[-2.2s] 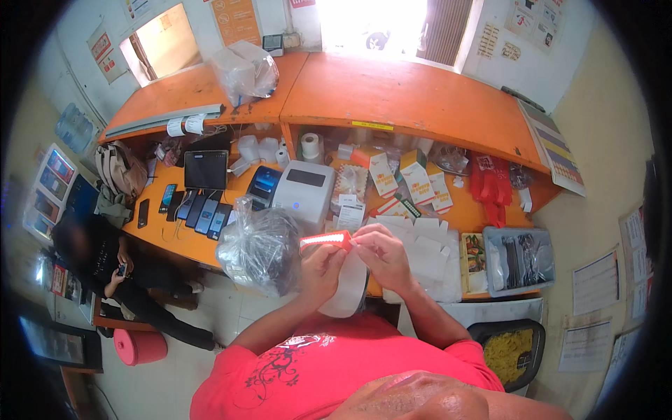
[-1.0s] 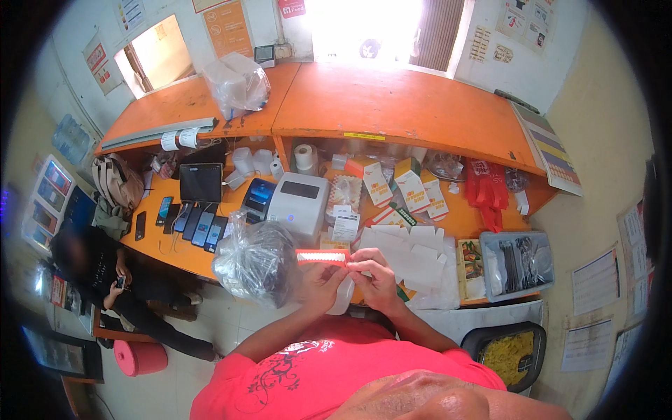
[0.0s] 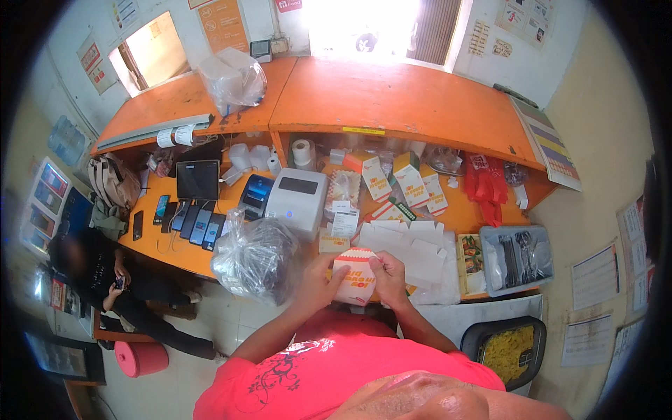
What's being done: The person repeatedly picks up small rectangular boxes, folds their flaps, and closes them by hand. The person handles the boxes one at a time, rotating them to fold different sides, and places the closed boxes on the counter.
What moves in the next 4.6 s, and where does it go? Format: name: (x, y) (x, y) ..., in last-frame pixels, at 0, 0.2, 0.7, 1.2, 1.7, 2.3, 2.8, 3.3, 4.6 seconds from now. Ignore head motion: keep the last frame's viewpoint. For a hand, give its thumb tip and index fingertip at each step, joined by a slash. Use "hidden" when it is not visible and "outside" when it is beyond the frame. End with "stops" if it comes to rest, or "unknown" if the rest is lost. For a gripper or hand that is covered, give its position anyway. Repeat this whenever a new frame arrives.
orange and white printed carton: (355, 277) (348, 282) (355, 267) (385, 190) (388, 182) stops
orange and white printed carton: (407, 251) (407, 251) (407, 251) (407, 251) (392, 253) (363, 266) (356, 269) (353, 265) (338, 247)
left hand: (343, 262)/(340, 258) (340, 269)/(340, 267) (334, 283)/(339, 275) (316, 266)/(306, 244) (319, 276)/(322, 266) (339, 260)/(337, 238) (339, 259)/(334, 258) (341, 267)/(354, 257) (338, 263)/(333, 246)
right hand: (370, 261)/(366, 261) (363, 264)/(358, 262) (365, 280)/(357, 266) (402, 215)/(398, 205) (379, 268)/(379, 263) (393, 254)/(389, 247) (362, 266)/(366, 261) (361, 267)/(363, 266) (363, 264)/(358, 251)

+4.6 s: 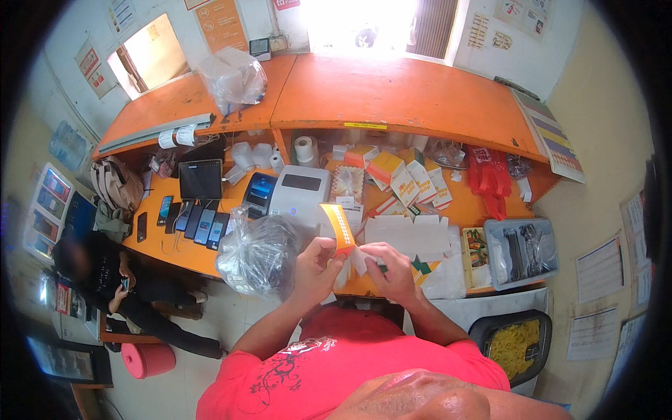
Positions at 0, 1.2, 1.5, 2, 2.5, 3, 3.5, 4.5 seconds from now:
orange and white printed carton: (343, 241) (333, 260) (335, 241) (339, 278) (340, 261) (321, 241) (317, 265) (320, 282)
left hand: (344, 259)/(338, 242) (357, 269)/(355, 262) (352, 263)/(350, 247) (369, 310)/(382, 304) (356, 266)/(359, 261) (341, 251)/(341, 245) (352, 272)/(348, 265) (344, 268)/(348, 261)
right hand: (369, 259)/(364, 246) (366, 269)/(366, 265) (361, 271)/(355, 255) (383, 254)/(380, 253) (379, 260)/(366, 252) (378, 276)/(365, 269) (367, 265)/(367, 258) (366, 270)/(368, 266)

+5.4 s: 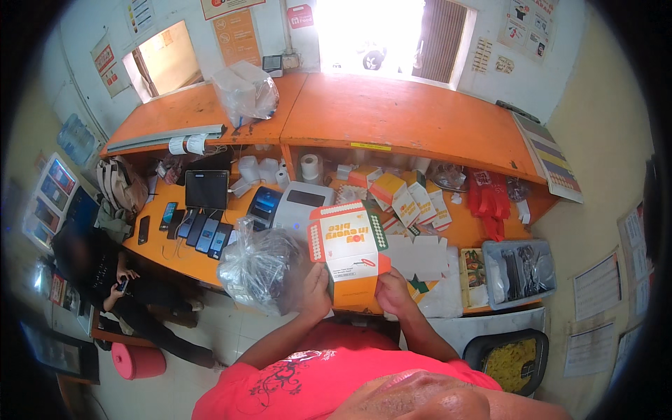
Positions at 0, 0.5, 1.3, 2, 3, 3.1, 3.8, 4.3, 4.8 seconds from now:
orange and white printed carton: (350, 254) (362, 295) (338, 284) (342, 292) (343, 287) (343, 286) (339, 281) (362, 292) (361, 291)
left hand: (325, 270)/(334, 261) (355, 297)/(354, 282) (352, 286)/(352, 293) (357, 291)/(360, 294) (356, 288)/(361, 286) (357, 287)/(361, 285) (356, 280)/(355, 274) (369, 303)/(372, 300) (341, 274)/(343, 271)
right hand: (377, 265)/(365, 257) (366, 291)/(364, 287) (358, 286)/(357, 278) (363, 289)/(366, 288) (363, 287)/(369, 287) (363, 287)/(367, 286) (363, 282)/(360, 276) (379, 275)/(379, 270) (397, 263)/(388, 269)

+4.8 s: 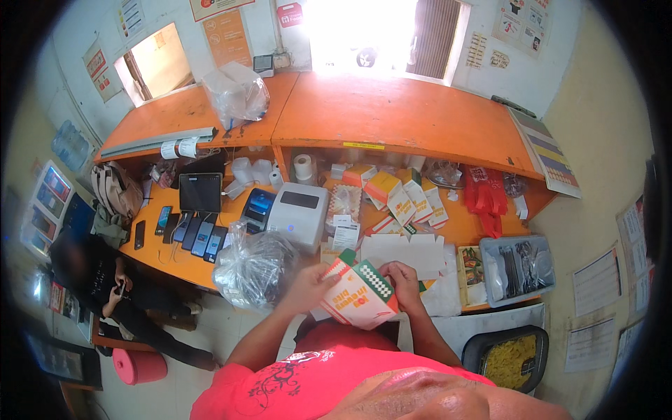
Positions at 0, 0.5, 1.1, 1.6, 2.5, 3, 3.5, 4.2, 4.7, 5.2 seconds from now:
orange and white printed carton: (358, 293) (362, 298) (355, 290) (360, 290) (360, 301) (350, 287) (331, 292) (335, 288) (333, 288) (333, 298)
left hand: (337, 276)/(339, 273) (354, 293)/(358, 282) (351, 277)/(346, 276) (346, 283)/(349, 283) (353, 283)/(347, 262) (362, 302)/(363, 297) (361, 296)/(357, 284) (349, 280)/(354, 276) (345, 284)/(346, 280) (350, 295)/(350, 289)
right hand: (393, 264)/(385, 270) (377, 280)/(373, 279) (362, 289)/(364, 284) (358, 291)/(359, 289) (361, 302)/(355, 299) (380, 284)/(378, 268) (354, 292)/(361, 283) (353, 284)/(358, 271) (357, 284)/(355, 278) (360, 292)/(359, 291)

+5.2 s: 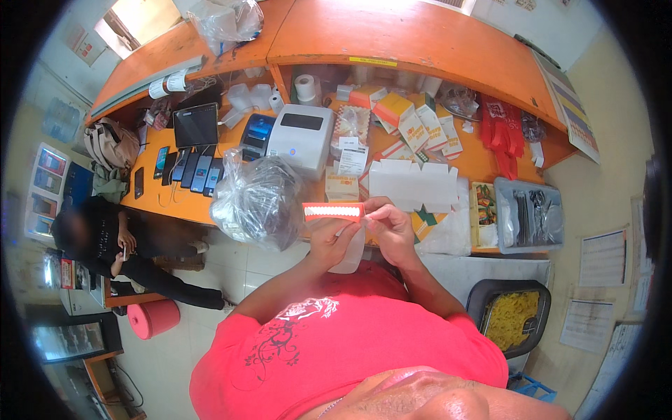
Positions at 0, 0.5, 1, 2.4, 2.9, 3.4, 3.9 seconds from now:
orange and white printed carton: (338, 229) (338, 226) (339, 227) (334, 223) (333, 220) (316, 199) (316, 256)
left hand: (357, 226)/(357, 219) (353, 220)/(354, 214) (352, 220)/(354, 216) (353, 220)/(352, 212) (346, 219)/(346, 208) (316, 206)/(321, 200) (281, 234)/(291, 235)
right hand: (368, 223)/(367, 221) (366, 216)/(363, 212) (364, 218)/(366, 213) (362, 217)/(360, 214) (357, 214)/(356, 212) (324, 221)/(321, 213) (319, 237)/(312, 238)

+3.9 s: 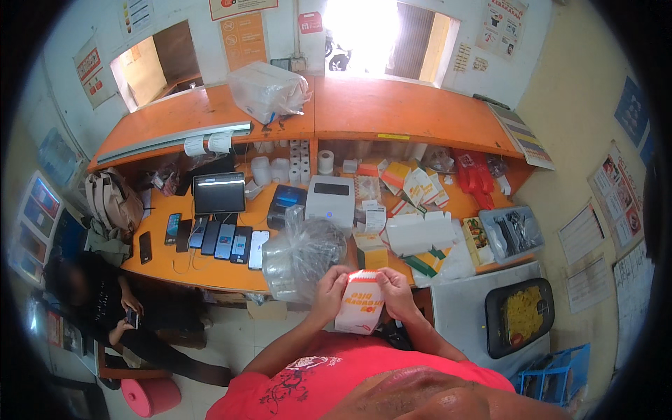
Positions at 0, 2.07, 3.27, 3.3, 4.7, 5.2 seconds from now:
orange and white printed carton: (360, 301) hidden (395, 153) stops
orange and white printed carton: (421, 233) (421, 233) (418, 239) (416, 236) (398, 286) (391, 263)
left hand: (344, 278)/(351, 277) (456, 297)/(470, 239) unknown
right hand: (377, 274)/(369, 278) (448, 203)/(440, 197) (411, 257)/(405, 243) (410, 258)/(403, 244) (396, 266)/(394, 264) (397, 249)/(398, 246)

